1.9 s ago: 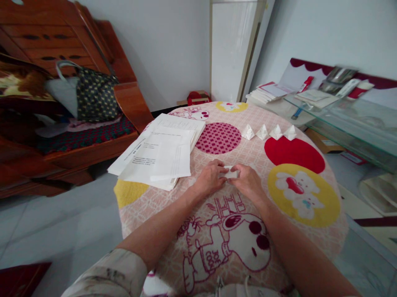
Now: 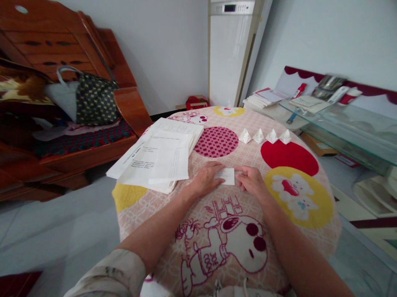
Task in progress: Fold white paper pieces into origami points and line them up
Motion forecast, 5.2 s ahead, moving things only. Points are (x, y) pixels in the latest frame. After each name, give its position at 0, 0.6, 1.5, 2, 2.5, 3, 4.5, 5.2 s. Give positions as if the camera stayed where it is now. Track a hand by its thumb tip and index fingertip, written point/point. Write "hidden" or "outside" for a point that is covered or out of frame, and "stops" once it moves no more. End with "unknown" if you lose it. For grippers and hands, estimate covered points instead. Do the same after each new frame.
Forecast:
small folded white paper: (226, 177) (224, 174) (223, 193) (222, 195) (218, 187) (231, 183) (225, 176) (232, 181)
left hand: (222, 180)/(226, 166) (221, 177)/(225, 169) (229, 179)/(226, 182) (222, 176)/(221, 179) (222, 173)/(220, 175) (222, 175)/(219, 177) (220, 159)/(222, 169) (226, 169)/(229, 169)
right hand: (237, 175)/(233, 170) (232, 177)/(239, 184) (229, 183)/(238, 190) (228, 186)/(235, 193) (234, 179)/(236, 187) (232, 173)/(234, 180) stops

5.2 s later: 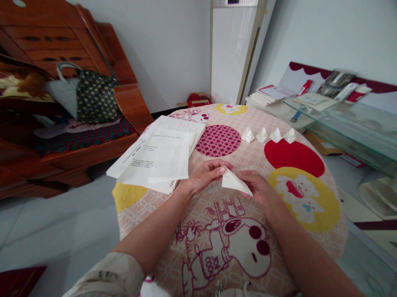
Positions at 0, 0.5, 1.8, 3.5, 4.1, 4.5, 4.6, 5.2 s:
small folded white paper: (234, 181) (229, 173) (238, 185) (232, 177) (235, 177) stops
left hand: (229, 170)/(231, 169) (223, 166)/(217, 171) (228, 182)/(229, 173) (217, 186)/(228, 187) (228, 177)/(227, 175) stops
right hand: (235, 174)/(236, 182) (243, 163)/(236, 177) (240, 174)/(242, 179) unknown

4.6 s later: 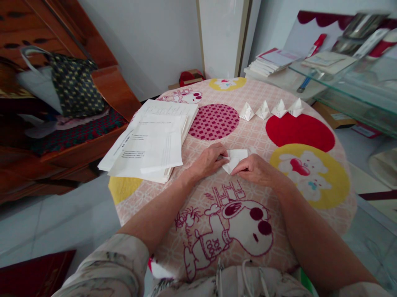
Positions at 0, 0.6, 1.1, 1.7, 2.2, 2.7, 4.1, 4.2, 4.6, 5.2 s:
left hand: (227, 160)/(226, 160) (227, 159)/(226, 160) (227, 159)/(226, 160) (227, 159)/(226, 160) (224, 157)/(224, 158) (223, 157)/(223, 158) (221, 161)/(226, 150) (220, 161)/(226, 149) (210, 156)/(223, 150) (221, 159)/(225, 161)
right hand: (241, 175)/(230, 178) (237, 171)/(227, 172) (236, 172)/(227, 174) (237, 173)/(232, 177) (234, 175)/(235, 182) (234, 177)/(233, 181) (230, 178)/(232, 181) stops

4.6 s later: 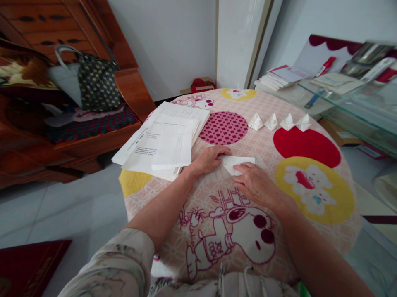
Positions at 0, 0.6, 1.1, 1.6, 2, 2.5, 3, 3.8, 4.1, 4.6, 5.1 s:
left hand: (218, 160)/(231, 156) (228, 164)/(232, 166) (227, 164)/(231, 165) (228, 167)/(232, 166) (229, 168)/(232, 168) (230, 174)/(235, 177) (226, 181)/(234, 188) (227, 182)/(235, 183) (228, 184)/(236, 185) (227, 185)/(236, 183) (227, 180)/(237, 183)
right hand: (236, 183)/(236, 185) (234, 181)/(231, 178) (238, 180)/(239, 187) (243, 181)/(231, 177) (248, 177)/(236, 177) (248, 176)/(245, 183) (245, 169)/(243, 174) (241, 166)/(241, 170) stops

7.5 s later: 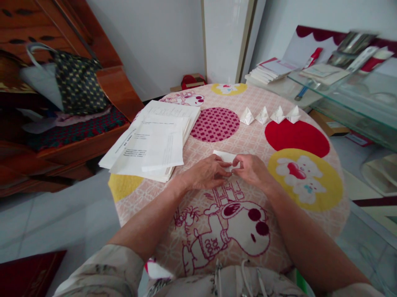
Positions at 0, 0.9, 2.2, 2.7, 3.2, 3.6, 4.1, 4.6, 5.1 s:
right hand: (235, 169)/(232, 166) (237, 159)/(232, 154) (237, 159)/(232, 162) (237, 159)/(233, 165) (237, 160)/(232, 166) (234, 163)/(231, 170) (234, 165)/(229, 169) (243, 159)/(238, 159) (242, 161)/(237, 161)

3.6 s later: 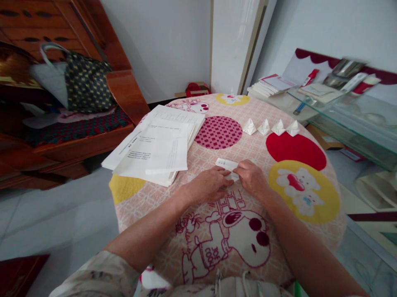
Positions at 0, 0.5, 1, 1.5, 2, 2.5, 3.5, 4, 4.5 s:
small folded white paper: (230, 168) (230, 169) (233, 170) (232, 169) (229, 169) (235, 170) (231, 171) (224, 176) (229, 176)
left hand: (226, 194)/(232, 187) (228, 196)/(230, 188) (229, 194)/(228, 189) (225, 190)/(231, 186) (225, 190)/(227, 189) (225, 190)/(229, 186) (222, 164)/(224, 164) (224, 172)/(220, 174) (218, 170)/(215, 171)
right hand: (237, 172)/(233, 178) (236, 173)/(231, 177) (245, 168)/(240, 167) (244, 170)/(239, 169) (235, 169)/(233, 169) (249, 173)/(251, 173) (232, 169)/(233, 170) (228, 174)/(231, 176) (233, 174)/(232, 174)

